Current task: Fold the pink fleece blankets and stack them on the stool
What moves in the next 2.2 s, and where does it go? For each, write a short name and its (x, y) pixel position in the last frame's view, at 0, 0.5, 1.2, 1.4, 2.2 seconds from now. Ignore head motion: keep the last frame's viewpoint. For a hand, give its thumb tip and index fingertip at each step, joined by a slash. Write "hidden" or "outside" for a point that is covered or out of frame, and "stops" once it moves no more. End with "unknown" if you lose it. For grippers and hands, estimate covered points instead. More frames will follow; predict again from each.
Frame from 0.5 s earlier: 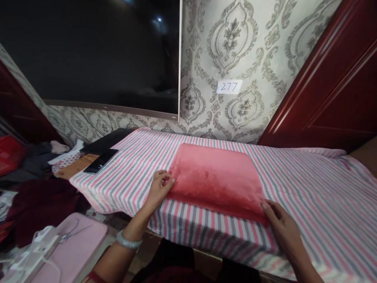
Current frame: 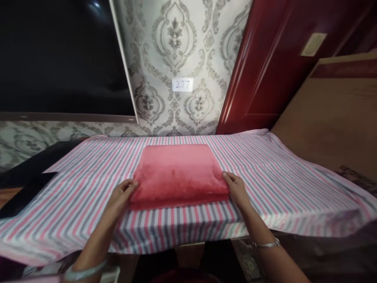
left hand: (142, 182)/(139, 187) (140, 183)/(140, 185) (136, 191)/(131, 190) (138, 198)/(129, 192) (139, 196)/(139, 194)
right hand: (222, 172)/(219, 177) (229, 173)/(223, 182) (232, 185)/(230, 187) (230, 188)/(230, 189) (219, 190)/(226, 198)

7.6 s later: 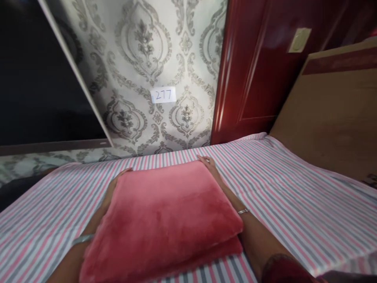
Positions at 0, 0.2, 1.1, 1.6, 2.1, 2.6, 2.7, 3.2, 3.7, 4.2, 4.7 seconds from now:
left hand: (128, 178)/(131, 173) (125, 173)/(128, 174) (147, 197)/(142, 177) (145, 198)/(141, 179) (149, 227)/(150, 198) (146, 230)/(147, 203) (146, 230)/(147, 204) (162, 274)/(169, 242) (111, 276)/(126, 238) (107, 274)/(122, 238) (164, 267)/(178, 233)
right hand: (199, 169)/(197, 159) (201, 171)/(195, 167) (192, 182)/(190, 169) (193, 182)/(192, 169) (198, 209)/(193, 188) (202, 212)/(198, 194) (203, 213)/(199, 196) (196, 262)/(188, 232) (225, 249)/(208, 220) (232, 243)/(216, 215) (230, 236)/(220, 211)

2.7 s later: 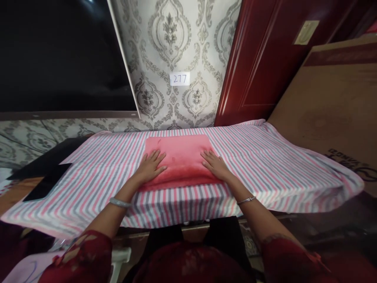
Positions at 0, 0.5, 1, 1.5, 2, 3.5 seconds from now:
left hand: (165, 166)/(165, 154) (175, 187)/(180, 172) (147, 184)/(154, 168) (144, 183)/(151, 168) (177, 182)/(186, 166) (154, 135)/(156, 139)
right hand: (202, 162)/(200, 154) (195, 184)/(191, 169) (214, 180)/(205, 164) (218, 178)/(210, 163) (218, 172)/(214, 159) (205, 143)/(205, 146)

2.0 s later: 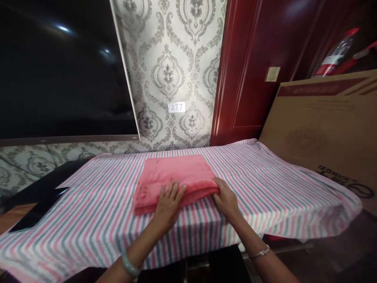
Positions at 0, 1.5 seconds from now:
left hand: (175, 205)/(185, 187) (154, 156)/(156, 160)
right hand: (216, 193)/(211, 179) (202, 163)/(202, 166)

